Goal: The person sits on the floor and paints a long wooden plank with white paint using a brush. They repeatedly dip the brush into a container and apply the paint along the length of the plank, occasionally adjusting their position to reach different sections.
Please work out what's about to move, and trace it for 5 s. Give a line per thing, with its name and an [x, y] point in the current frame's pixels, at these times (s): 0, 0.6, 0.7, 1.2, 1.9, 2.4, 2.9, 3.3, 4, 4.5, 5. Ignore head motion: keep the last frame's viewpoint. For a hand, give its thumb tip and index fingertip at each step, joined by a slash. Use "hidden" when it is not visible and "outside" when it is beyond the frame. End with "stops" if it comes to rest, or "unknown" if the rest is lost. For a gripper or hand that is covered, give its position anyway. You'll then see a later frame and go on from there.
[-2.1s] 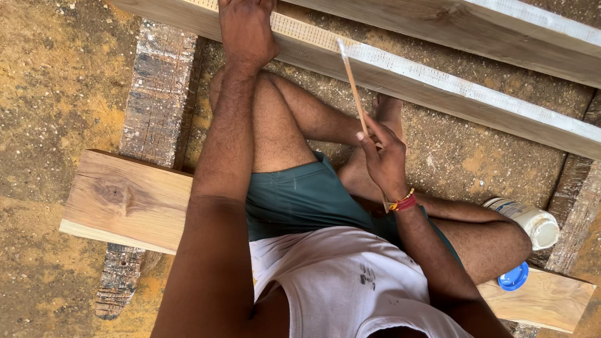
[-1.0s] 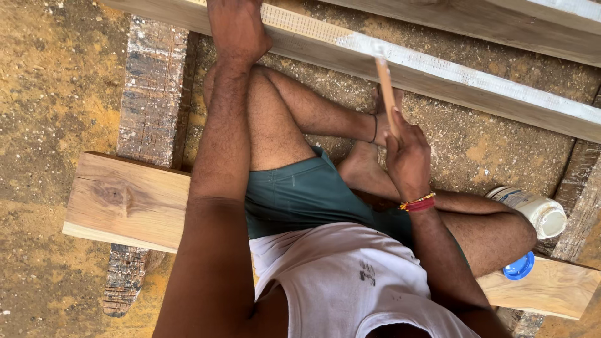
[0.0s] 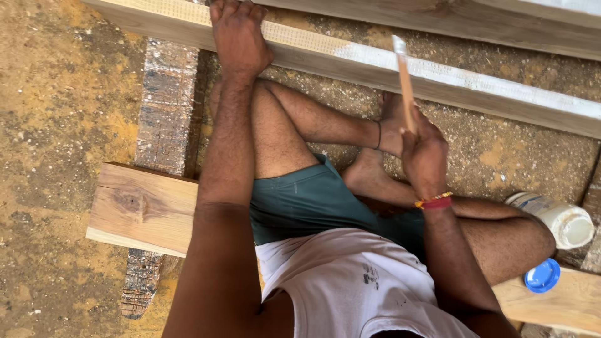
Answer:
thin wooden applicator stick with white tip: [409, 111] [381, 117] [421, 131] [452, 123] [513, 123] [503, 162] [527, 129] [503, 135] [532, 143] [487, 164] [451, 143]
long wooden plank with partly white-coated edge: [394, 69] [387, 78] [388, 80] [392, 82] [400, 79] [401, 77] [392, 78] [392, 76] [391, 76] [388, 78] [385, 76]
right hand: [399, 134]/[408, 108] [382, 145]/[391, 121] [412, 154]/[425, 130] [455, 140]/[460, 121] [508, 130]/[510, 110] [505, 168]/[503, 145] [528, 135]/[532, 108] [503, 144]/[503, 120] [527, 160]/[531, 141] [498, 164]/[486, 152] [453, 155]/[443, 149]

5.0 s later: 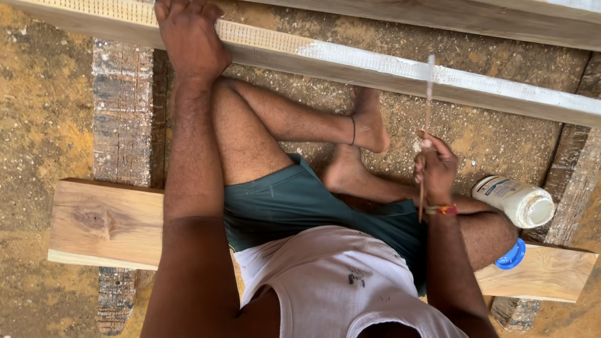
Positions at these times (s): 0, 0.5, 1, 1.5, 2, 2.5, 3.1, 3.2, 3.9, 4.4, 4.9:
thin wooden applicator stick with white tip: [427, 131] [462, 151] [414, 113] [445, 127] [467, 141] [388, 116] [380, 103] [354, 101] [454, 112] outside [583, 256]
long wooden plank with partly white-coated edge: [357, 67] [360, 67] [372, 68] [375, 68] [370, 70] [369, 69] [375, 71] [373, 69] [361, 69] [371, 84] [388, 95]
left hand: [207, 33]/[216, 16] [204, 32]/[211, 23] [209, 31]/[217, 20] [210, 35]/[219, 23] [210, 38]/[219, 25] [210, 37]/[218, 21] [214, 37]/[221, 19] [214, 36]/[221, 18] [207, 34]/[215, 18] [156, 46]/[141, 3] [205, 91]/[192, 57]
right hand: [429, 143]/[420, 137] [449, 160]/[461, 146] [407, 134]/[417, 109] [444, 140]/[460, 117] [454, 149]/[468, 132] [391, 134]/[405, 108] [386, 135]/[388, 113] [363, 129]/[365, 102] [444, 130]/[459, 106] [570, 299]/[578, 291] [584, 254]/[576, 260]

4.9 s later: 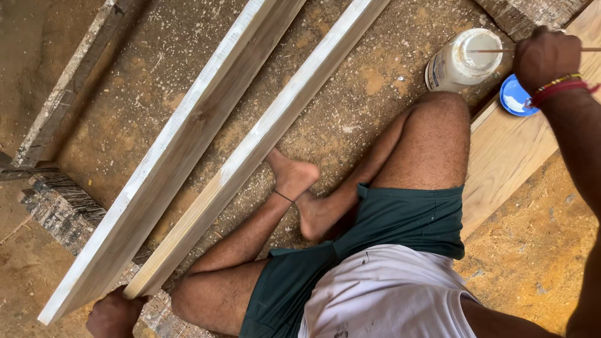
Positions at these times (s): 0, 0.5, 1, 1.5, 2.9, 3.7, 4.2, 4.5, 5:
thin wooden applicator stick with white tip: [531, 50] [523, 39] [504, 46] [508, 44] [363, 109] [347, 118] [353, 101] [373, 97] [313, 149]
long wooden plank with partly white-coated edge: [263, 136] [296, 99] [305, 89] [306, 95] [296, 98] [295, 99] [294, 102] [304, 93] [292, 99]
left hand: [151, 297]/[127, 289] [209, 226]/[191, 228] [226, 215]/[210, 212] [232, 216]/[211, 206] [208, 228]/[192, 221] [206, 233]/[190, 224] [207, 234]/[193, 226] [208, 233]/[193, 224] [203, 234]/[192, 223]
right hand: [526, 49]/[532, 58] [481, 53]/[486, 58] [461, 61]/[473, 65] [457, 67]/[466, 58] [382, 116]/[382, 112] [359, 121]/[342, 118] [367, 111]/[356, 101] [378, 104]/[369, 92] [328, 155]/[315, 143]

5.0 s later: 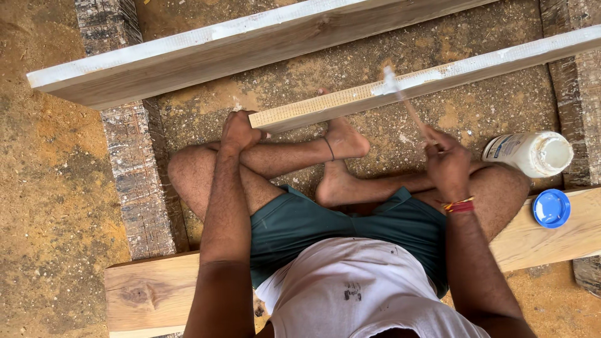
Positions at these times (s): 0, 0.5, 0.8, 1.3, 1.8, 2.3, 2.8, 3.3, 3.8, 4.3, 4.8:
thin wooden applicator stick with white tip: [423, 129] [467, 120] [487, 121] [429, 135] [472, 100] [385, 143] [445, 118] [397, 138] [433, 143] [458, 134] [500, 134]
long wooden plank with partly white-coated edge: [432, 79] [460, 72] [463, 68] [450, 71] [447, 73] [436, 74] [433, 79] [430, 76] [435, 75] [428, 76] [430, 75]
left hand: [266, 137]/[262, 122] [266, 123]/[264, 103] [267, 123]/[269, 106] [262, 122]/[270, 107] [266, 123]/[271, 106] [265, 122]/[271, 105] [265, 125]/[270, 105] [263, 122]/[270, 105] [266, 124]/[271, 104] stops
right hand: [430, 142]/[431, 124] [463, 142]/[470, 118] [486, 143]/[490, 120] [443, 152]/[439, 132] [478, 116]/[474, 97] [401, 162]/[395, 141] [450, 131]/[448, 106] [411, 155]/[402, 134] [434, 159]/[429, 135] [458, 152]/[456, 131] [485, 147]/[496, 126]

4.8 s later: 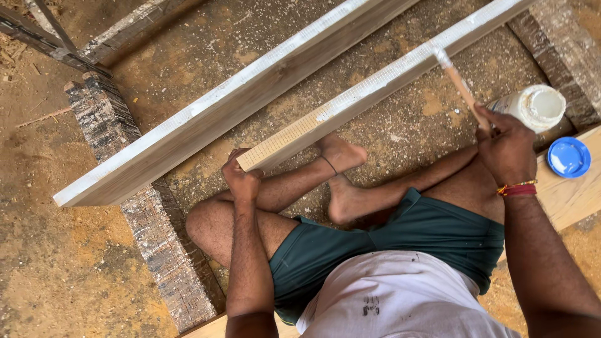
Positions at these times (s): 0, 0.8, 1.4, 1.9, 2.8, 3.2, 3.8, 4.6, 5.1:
thin wooden applicator stick with white tip: [477, 113] [489, 99] [436, 85] [460, 70] [425, 119] [408, 134] [416, 120] [410, 143] [450, 125]
long wooden plank with partly white-coated edge: [390, 79] [384, 82] [375, 78] [381, 81] [381, 83] [377, 88] [372, 93] stops
right hand: [468, 129]/[470, 106] [478, 114]/[483, 91] [448, 93]/[441, 81] [490, 71]/[468, 72] [429, 133]/[425, 111] [411, 147]/[403, 124] [419, 137]/[417, 119] [416, 159]/[404, 140] [454, 140]/[452, 118]

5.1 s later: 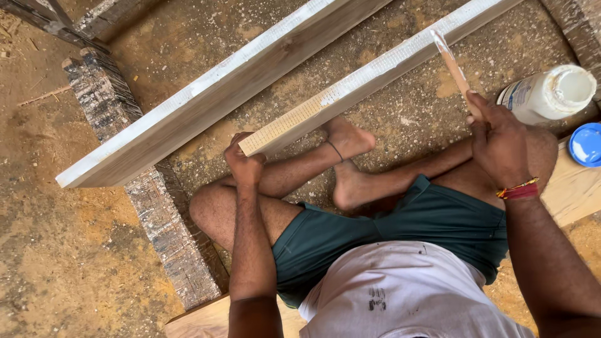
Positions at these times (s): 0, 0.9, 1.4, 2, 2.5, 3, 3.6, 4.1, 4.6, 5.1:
thin wooden applicator stick with white tip: [471, 103] [394, 149] [382, 147] [477, 86] [504, 85] [490, 87] [407, 75] [420, 65] [426, 65] outside
long wooden plank with partly white-coated edge: [385, 70] [373, 75] [368, 76] [373, 77] [365, 79] [364, 79] [367, 79] [366, 76] [367, 77] [370, 81]
right hand: [475, 120]/[474, 95] [391, 151]/[396, 125] [377, 153]/[388, 124] [469, 110]/[474, 82] [499, 107]/[499, 82] [484, 109]/[492, 74] [373, 76]/[396, 76] [404, 53]/[417, 62] [418, 44]/[417, 51] outside

